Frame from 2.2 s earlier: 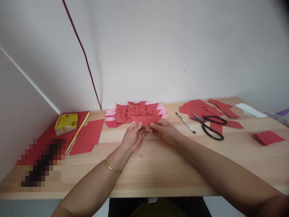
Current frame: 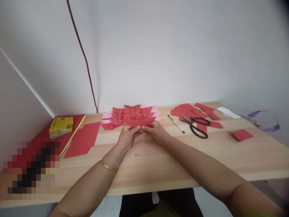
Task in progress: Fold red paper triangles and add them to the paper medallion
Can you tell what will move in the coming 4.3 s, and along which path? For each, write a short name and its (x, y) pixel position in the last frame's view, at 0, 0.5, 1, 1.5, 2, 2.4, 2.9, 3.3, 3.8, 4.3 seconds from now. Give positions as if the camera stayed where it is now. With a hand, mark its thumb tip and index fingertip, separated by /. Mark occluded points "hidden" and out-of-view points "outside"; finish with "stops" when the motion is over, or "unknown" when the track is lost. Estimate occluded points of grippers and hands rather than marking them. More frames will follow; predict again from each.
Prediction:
folded red paper piece: (140, 122) (140, 123) (137, 122) (138, 125) (138, 124) (139, 127) (141, 127) (143, 126) (145, 134) (146, 133)
left hand: (141, 127)/(140, 126) (142, 127)/(141, 125) (140, 125)/(138, 124) (143, 127)/(142, 125) (142, 127)/(142, 125) (143, 127)/(142, 126) (145, 129)/(143, 128) (142, 126)/(143, 129) (142, 130)/(145, 129) unknown
right hand: (143, 128)/(140, 128) (143, 128)/(142, 124) (145, 126)/(146, 122) (144, 126)/(146, 125) (145, 125)/(146, 117) (148, 123)/(146, 119) (145, 126)/(145, 131) (146, 127)/(148, 130) (147, 131)/(148, 133) (151, 130)/(149, 131)

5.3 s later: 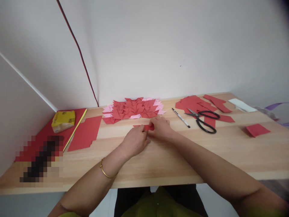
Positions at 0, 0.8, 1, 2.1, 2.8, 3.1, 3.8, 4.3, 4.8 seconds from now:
folded red paper piece: (147, 128) (148, 127) (147, 128) (145, 123) (141, 120) stops
left hand: (149, 139)/(146, 139) (147, 139)/(145, 136) (145, 136)/(142, 140) (143, 123)/(139, 119) (145, 123)/(142, 122) (143, 121)/(142, 120) (143, 120)/(145, 120) (141, 123)/(141, 119) (142, 121)/(140, 117)
right hand: (148, 130)/(151, 128) (149, 129)/(153, 126) (150, 130)/(153, 126) (149, 126)/(151, 123) (148, 120)/(149, 118) (148, 120)/(149, 121) (148, 121)/(148, 120) (150, 120)/(147, 119) (152, 118)/(149, 117)

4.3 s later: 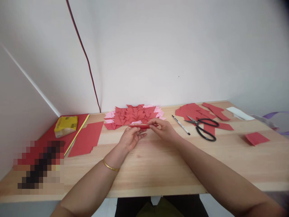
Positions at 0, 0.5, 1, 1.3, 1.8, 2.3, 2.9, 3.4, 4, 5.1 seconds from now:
left hand: (142, 129)/(142, 126) (143, 127)/(141, 123) (141, 127)/(139, 124) (143, 128)/(139, 122) (144, 130)/(141, 124) (145, 131)/(143, 127) (143, 133)/(142, 129) (144, 127)/(144, 124) (146, 129)/(147, 129) (145, 128)/(146, 128)
right hand: (151, 126)/(148, 126) (152, 124)/(149, 123) (145, 133)/(143, 131) (146, 132)/(144, 132) (145, 131)/(145, 131) (145, 131)/(149, 129) (145, 133)/(144, 133) (148, 128)/(148, 130) stops

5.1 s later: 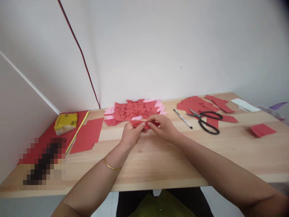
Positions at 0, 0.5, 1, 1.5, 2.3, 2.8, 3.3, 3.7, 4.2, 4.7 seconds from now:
folded red paper piece: (141, 124) (141, 125) (144, 123) (144, 122) (150, 125) (151, 133) (152, 133) stops
left hand: (146, 123)/(147, 123) (147, 124)/(148, 127) (149, 126)/(148, 124) (152, 128)/(150, 127) (136, 118)/(138, 117) (149, 133)/(152, 135) (149, 134)/(150, 136) (149, 136)/(151, 136) (151, 139)/(152, 140) (147, 140)/(152, 141)
right hand: (150, 124)/(148, 124) (150, 125)/(149, 127) (149, 124)/(152, 125) (148, 123)/(151, 125) (154, 124)/(157, 126) (153, 130)/(153, 131) (158, 133)/(156, 134) (160, 133)/(160, 135) (160, 134)/(159, 135) (154, 133)/(158, 133)

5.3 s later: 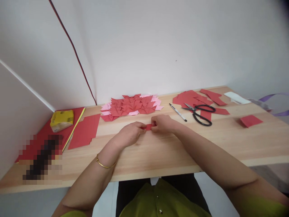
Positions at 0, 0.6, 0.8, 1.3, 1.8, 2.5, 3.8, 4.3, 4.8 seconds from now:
folded red paper piece: (149, 127) (148, 127) (146, 127) (142, 120) (139, 118) stops
left hand: (142, 135)/(148, 133) (142, 130)/(141, 132) (144, 131)/(142, 126) (142, 121)/(138, 116) (144, 121)/(142, 120) (144, 119)/(141, 119) (142, 119)/(140, 118) (145, 120)/(144, 120) (143, 119)/(143, 118)
right hand: (153, 128)/(155, 127) (160, 128)/(157, 128) (157, 127)/(155, 126) (148, 121)/(150, 122) (146, 119)/(146, 120) (147, 119)/(148, 119) (144, 119)/(144, 119) stops

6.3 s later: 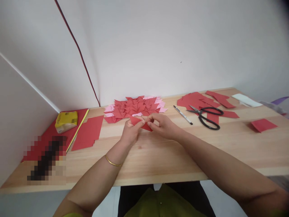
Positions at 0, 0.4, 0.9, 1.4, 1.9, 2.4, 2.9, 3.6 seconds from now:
folded red paper piece: (141, 123) (143, 120) (148, 122) (151, 130) (149, 130) (148, 126) (149, 127) (150, 129)
left hand: (146, 121)/(145, 122) (148, 123)/(147, 122) (144, 118)/(145, 124) (147, 125)/(151, 125) (145, 125)/(145, 128) (143, 122)/(143, 125) (144, 123)/(144, 126) (147, 127)/(147, 128)
right hand: (150, 124)/(148, 125) (150, 122)/(151, 124) (152, 120)/(156, 123) (151, 126)/(153, 128) (149, 126)/(149, 127) (146, 122)/(147, 124) (147, 124)/(148, 124) (149, 127)/(150, 128)

